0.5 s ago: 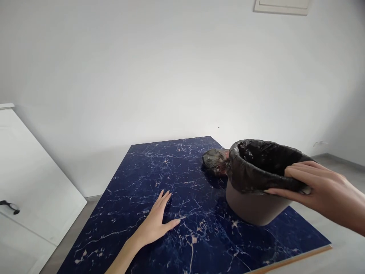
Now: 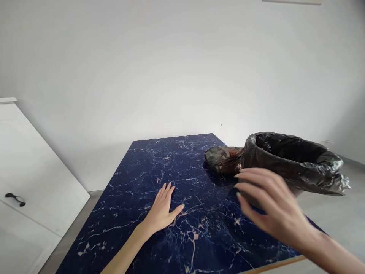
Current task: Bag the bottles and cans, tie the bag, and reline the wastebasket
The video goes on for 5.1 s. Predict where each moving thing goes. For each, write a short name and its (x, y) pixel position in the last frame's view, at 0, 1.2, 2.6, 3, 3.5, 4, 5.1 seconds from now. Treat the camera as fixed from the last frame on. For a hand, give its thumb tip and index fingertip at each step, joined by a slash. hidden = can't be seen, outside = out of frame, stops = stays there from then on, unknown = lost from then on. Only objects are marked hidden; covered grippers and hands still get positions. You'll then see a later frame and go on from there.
left hand: (183, 205)/(176, 186) (178, 187)/(176, 177) stops
right hand: (238, 194)/(235, 187) (184, 187)/(181, 178) (187, 179)/(182, 176) (186, 177)/(183, 179) stops

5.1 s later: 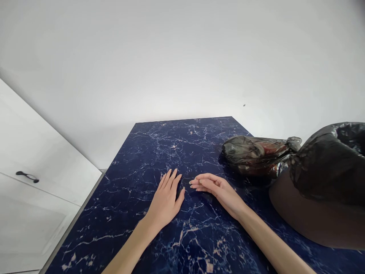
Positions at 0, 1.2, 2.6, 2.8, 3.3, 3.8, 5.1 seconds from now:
right hand: (200, 179)/(194, 180) (201, 180)/(195, 179) (201, 180)/(195, 180) (201, 179)/(195, 179) (200, 180)/(194, 181) (221, 168)/(225, 152) (236, 162)/(254, 145)

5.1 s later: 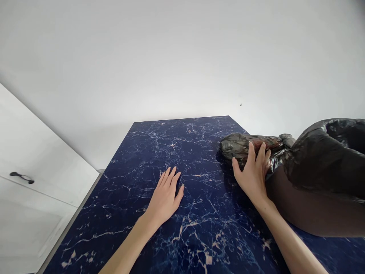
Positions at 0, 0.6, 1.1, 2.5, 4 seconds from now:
black plastic bag of bottles and cans: (251, 151) (251, 150) (249, 149) (240, 147) (217, 150)
right hand: (233, 159)/(250, 142) (232, 163)/(236, 156) (228, 165)/(231, 159) (240, 159)/(248, 146) (223, 165)/(222, 155)

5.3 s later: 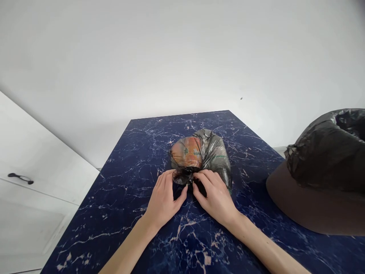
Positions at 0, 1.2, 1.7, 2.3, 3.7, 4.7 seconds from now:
black plastic bag of bottles and cans: (201, 157) (199, 158) (198, 159) (199, 162) (198, 168) (194, 171)
left hand: (184, 186)/(181, 174) (178, 180)/(179, 177) (176, 180)/(176, 182) (174, 178)/(174, 180) (173, 187)/(180, 185) (169, 218)/(173, 219)
right hand: (195, 183)/(192, 178) (196, 184)/(193, 174) (202, 176)/(201, 181) (214, 166)/(222, 182) (241, 153)/(238, 159) (239, 154)/(236, 155)

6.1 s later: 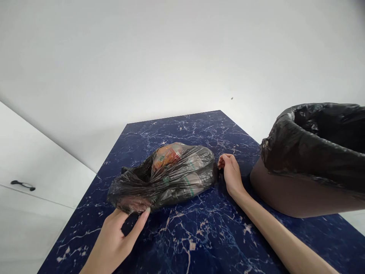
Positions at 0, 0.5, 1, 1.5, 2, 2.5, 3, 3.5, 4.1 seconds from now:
black plastic bag of bottles and cans: (168, 177) (166, 198) (163, 196) (163, 196) (157, 196) (171, 173) (171, 173) (171, 175) (171, 176)
clear plastic bottle with teal cap: hidden (173, 191) (173, 191) (173, 191) (167, 195) (128, 197) (98, 198) (66, 199) (88, 172)
right hand: (221, 153)/(219, 157) (219, 153)/(217, 158) (219, 154)/(217, 159) (211, 156)/(215, 161) (204, 167)/(210, 161) (221, 154)/(221, 155) (221, 155)/(221, 157) stops

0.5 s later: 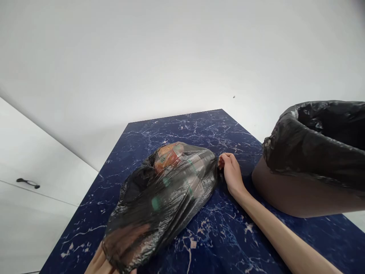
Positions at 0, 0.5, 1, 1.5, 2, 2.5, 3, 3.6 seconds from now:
black plastic bag of bottles and cans: (167, 196) (164, 195) (164, 194) (158, 195) (172, 172) (172, 171) (172, 173) (172, 175)
clear plastic bottle with teal cap: (174, 189) (174, 189) (174, 189) (168, 193) (129, 196) (100, 196) (68, 196) (90, 170)
right hand: (220, 152)/(219, 157) (220, 153)/(218, 158) (212, 155)/(216, 160) (205, 166)/(211, 160) (222, 153)/(222, 154) (222, 154)/(222, 155) stops

